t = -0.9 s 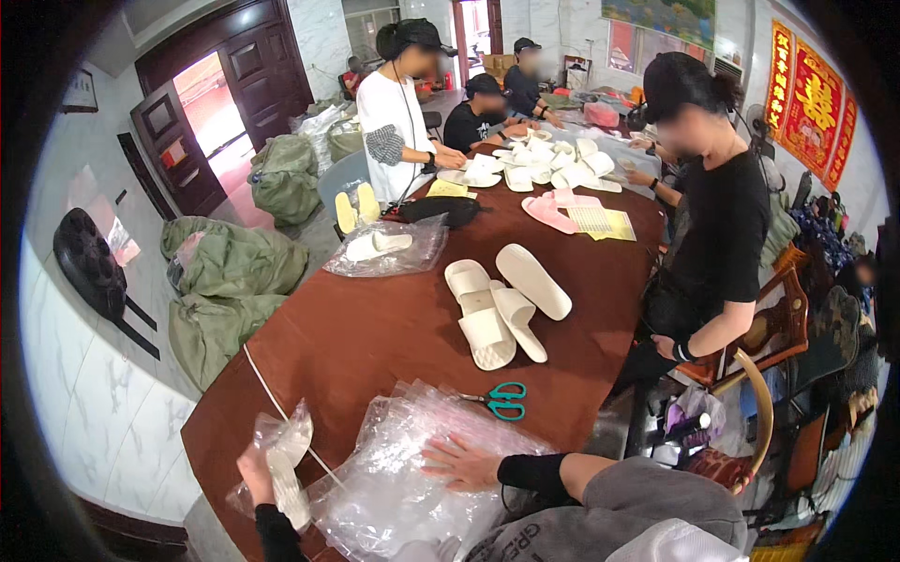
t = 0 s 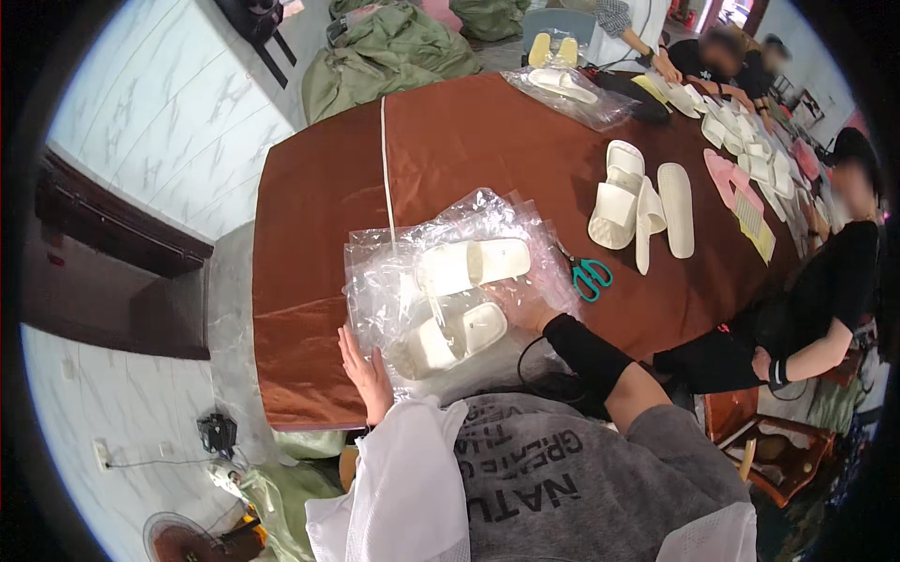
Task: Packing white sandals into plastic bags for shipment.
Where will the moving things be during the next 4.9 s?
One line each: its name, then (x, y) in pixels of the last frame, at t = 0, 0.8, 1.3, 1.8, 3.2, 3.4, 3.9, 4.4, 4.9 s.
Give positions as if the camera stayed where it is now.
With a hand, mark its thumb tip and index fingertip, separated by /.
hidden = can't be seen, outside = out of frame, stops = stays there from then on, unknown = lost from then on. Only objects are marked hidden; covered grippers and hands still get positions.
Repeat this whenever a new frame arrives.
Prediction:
pair of white sandals in a clear plastic bag: (461, 299) (472, 309) (507, 280) (532, 260) (566, 254) (608, 199) (496, 247) (446, 306) hidden
left hand: (373, 348)/(348, 327) (386, 347)/(364, 332) (387, 348)/(367, 331) (386, 345)/(371, 330) (418, 352)/(393, 328) (422, 353)/(395, 328) (426, 341)/(402, 317) (421, 520)/(407, 522) outside
right hand: (497, 308)/(486, 288) (540, 261)/(539, 253) (572, 258)/(570, 245) (591, 247)/(595, 231) (614, 259)/(612, 243) (668, 229)/(662, 207) (545, 263)/(540, 242) (456, 316)/(438, 311) (353, 399)/(347, 399)

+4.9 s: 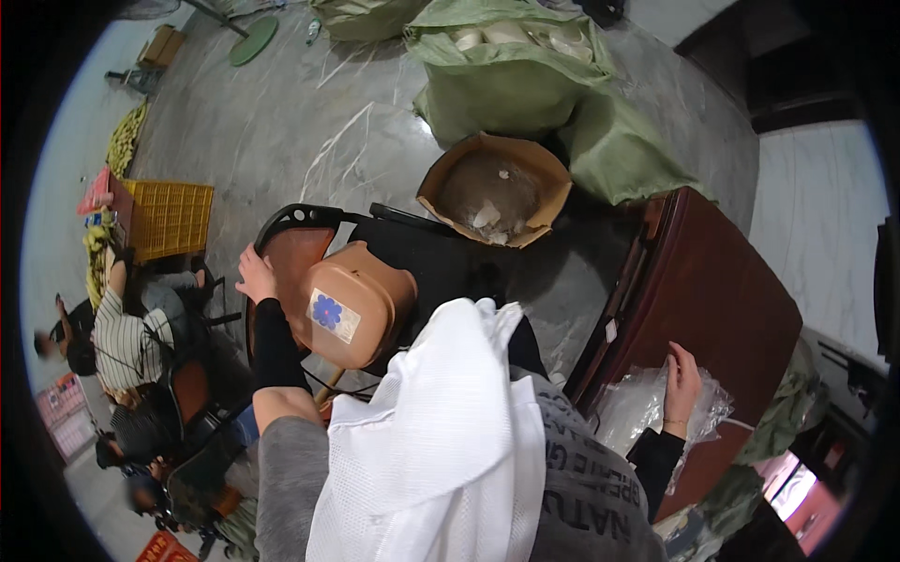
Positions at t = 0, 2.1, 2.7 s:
left hand: (265, 259)/(248, 241) outside unknown
right hand: (674, 360)/(676, 348) outside unknown

